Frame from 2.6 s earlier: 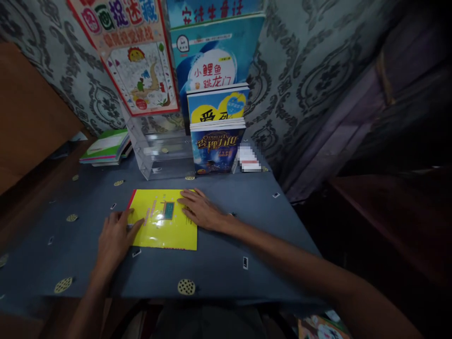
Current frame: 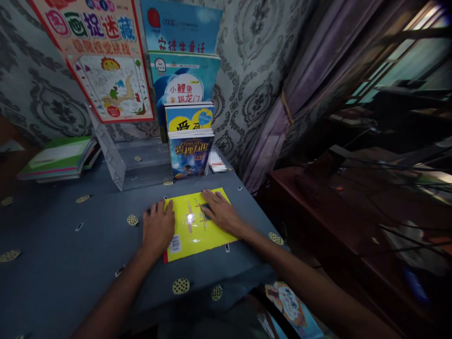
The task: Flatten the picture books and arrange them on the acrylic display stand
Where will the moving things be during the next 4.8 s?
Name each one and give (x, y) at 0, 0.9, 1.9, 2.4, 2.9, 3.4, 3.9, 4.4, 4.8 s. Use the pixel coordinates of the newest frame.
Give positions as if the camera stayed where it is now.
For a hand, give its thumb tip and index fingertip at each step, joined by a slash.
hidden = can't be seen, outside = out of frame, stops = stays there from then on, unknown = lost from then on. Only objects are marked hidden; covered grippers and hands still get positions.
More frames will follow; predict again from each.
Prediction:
left hand: (170, 212)/(171, 202) (157, 199)/(163, 193) (159, 197)/(161, 193) (162, 198)/(162, 196) (196, 213)/(200, 210) (239, 233)/(242, 225) (224, 199)/(223, 192) (222, 199)/(223, 192) (224, 217)/(224, 204)
right hand: (201, 208)/(197, 195) (173, 236)/(161, 235) (166, 217)/(155, 216) (206, 200)/(196, 197) (215, 193)/(210, 189) (217, 190)/(212, 190) (225, 179)/(217, 185) (227, 180)/(221, 184) (225, 183)/(221, 187)

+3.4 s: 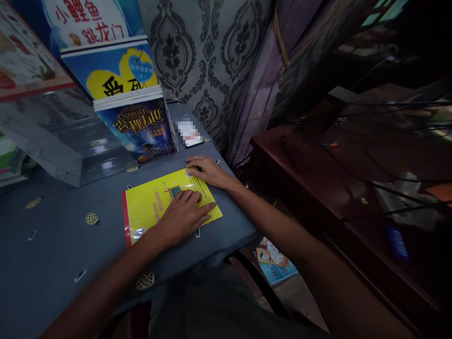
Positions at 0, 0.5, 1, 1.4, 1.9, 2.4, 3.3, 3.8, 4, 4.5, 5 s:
yellow workbook: (169, 202) (170, 204) (170, 206) (169, 205) (170, 205) (166, 204) (148, 223) (157, 216) (157, 213) (161, 211) (165, 208)
left hand: (209, 215)/(214, 204) (194, 178)/(196, 170) (193, 179)/(195, 170) (194, 199)/(196, 184) (193, 231)/(194, 210) (179, 223)/(188, 215) (116, 201)/(127, 200) (115, 198)/(118, 200) (121, 198)/(122, 200) (131, 207)/(135, 201) (139, 204)/(138, 200)
right hand: (186, 169)/(184, 170) (191, 155)/(187, 163) (194, 156)/(191, 161) (193, 160)/(191, 165) (193, 161)/(190, 164) (190, 163)/(188, 167) (187, 175)/(174, 165) (175, 176)/(169, 171) (173, 179)/(168, 172) (175, 182)/(172, 171) (175, 178)/(174, 162)

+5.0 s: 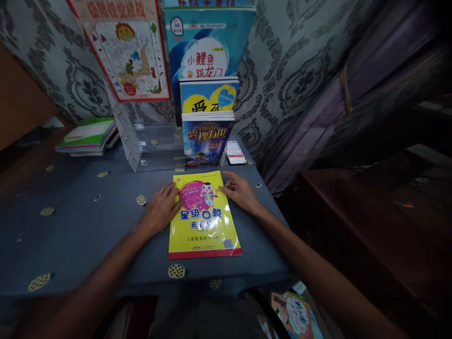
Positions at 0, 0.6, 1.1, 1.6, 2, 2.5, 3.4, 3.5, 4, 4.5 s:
left hand: (184, 200)/(181, 197) (182, 200)/(181, 197) (181, 199)/(181, 195) (182, 200)/(180, 197) (182, 200)/(181, 196) (186, 198)/(185, 194) (223, 203)/(229, 197) (224, 208)/(230, 201) (224, 244)/(240, 244) (222, 238)/(239, 242)
right hand: (219, 188)/(219, 173) (205, 188)/(199, 180) (179, 192)/(166, 183) (191, 191)/(182, 180) (204, 189)/(197, 179) (221, 180)/(212, 173) (220, 177)/(212, 173) (220, 177)/(212, 173) (220, 177)/(212, 174) (216, 187)/(210, 179)

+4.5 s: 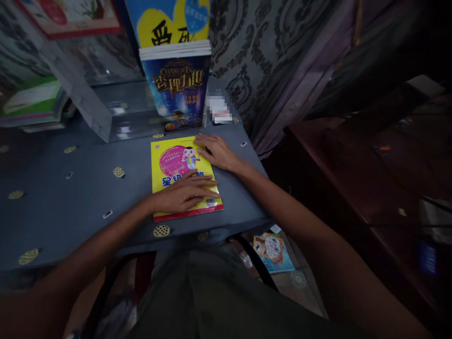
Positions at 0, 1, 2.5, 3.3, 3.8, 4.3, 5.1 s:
yellow workbook: (184, 176) (176, 177) (181, 179) (154, 178) stops
left hand: (203, 197)/(220, 199) (179, 159)/(188, 162) (173, 167)/(177, 158) (182, 157)/(181, 154) (196, 163)/(190, 160) (195, 158)/(189, 163) (195, 158)/(190, 164)
right hand: (197, 149)/(192, 143) (159, 252)/(141, 240) (205, 189)/(198, 185) (186, 170)/(180, 174) (209, 128)/(203, 130) (209, 127)/(201, 131) (209, 127)/(201, 134)

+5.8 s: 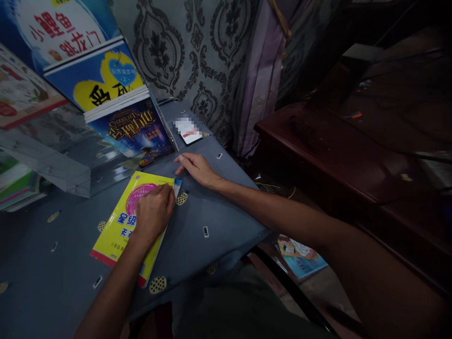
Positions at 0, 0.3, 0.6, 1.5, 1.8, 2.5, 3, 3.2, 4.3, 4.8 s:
yellow workbook: (136, 224) (137, 225) (137, 225) (131, 225) (131, 223) (129, 225) (126, 231) (126, 230) (131, 229) (133, 226)
left hand: (171, 190)/(172, 195) (172, 191)/(172, 195) (174, 192)/(174, 192) (150, 262)/(144, 229) (158, 265)/(157, 237) (154, 266)/(161, 253) (152, 266)/(163, 251) (151, 266)/(162, 252) (135, 238)/(137, 221) (128, 222)/(125, 207)
right hand: (177, 156)/(172, 164) (178, 155)/(173, 163) (174, 167)/(177, 178) (159, 186)/(155, 182) (155, 189)/(149, 182) (155, 209)/(149, 206) (160, 236)/(149, 235) (161, 238)/(148, 237) (154, 272)/(154, 265) (125, 231)/(132, 205)

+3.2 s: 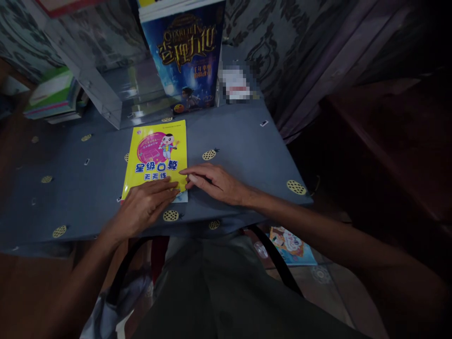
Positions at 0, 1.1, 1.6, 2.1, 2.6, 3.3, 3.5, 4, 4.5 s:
yellow workbook: (157, 161) (156, 166) (157, 165) (157, 167) (154, 170) (147, 162) (133, 153) (119, 134) (106, 124)
left hand: (173, 198)/(183, 192) (158, 176)/(162, 162) (153, 161)/(152, 146) (142, 155)/(144, 146) (131, 152)/(131, 146) (113, 143)/(119, 140) (97, 128)/(102, 127) (78, 125)/(98, 125) (67, 131)/(72, 140)
right hand: (188, 177)/(175, 175) (172, 205)/(172, 201) (153, 164)/(160, 146) (155, 176)/(170, 144) (167, 204)/(167, 163) (169, 160)/(173, 142) (143, 135)/(154, 134) (141, 128)/(147, 133) (132, 105)/(142, 117)

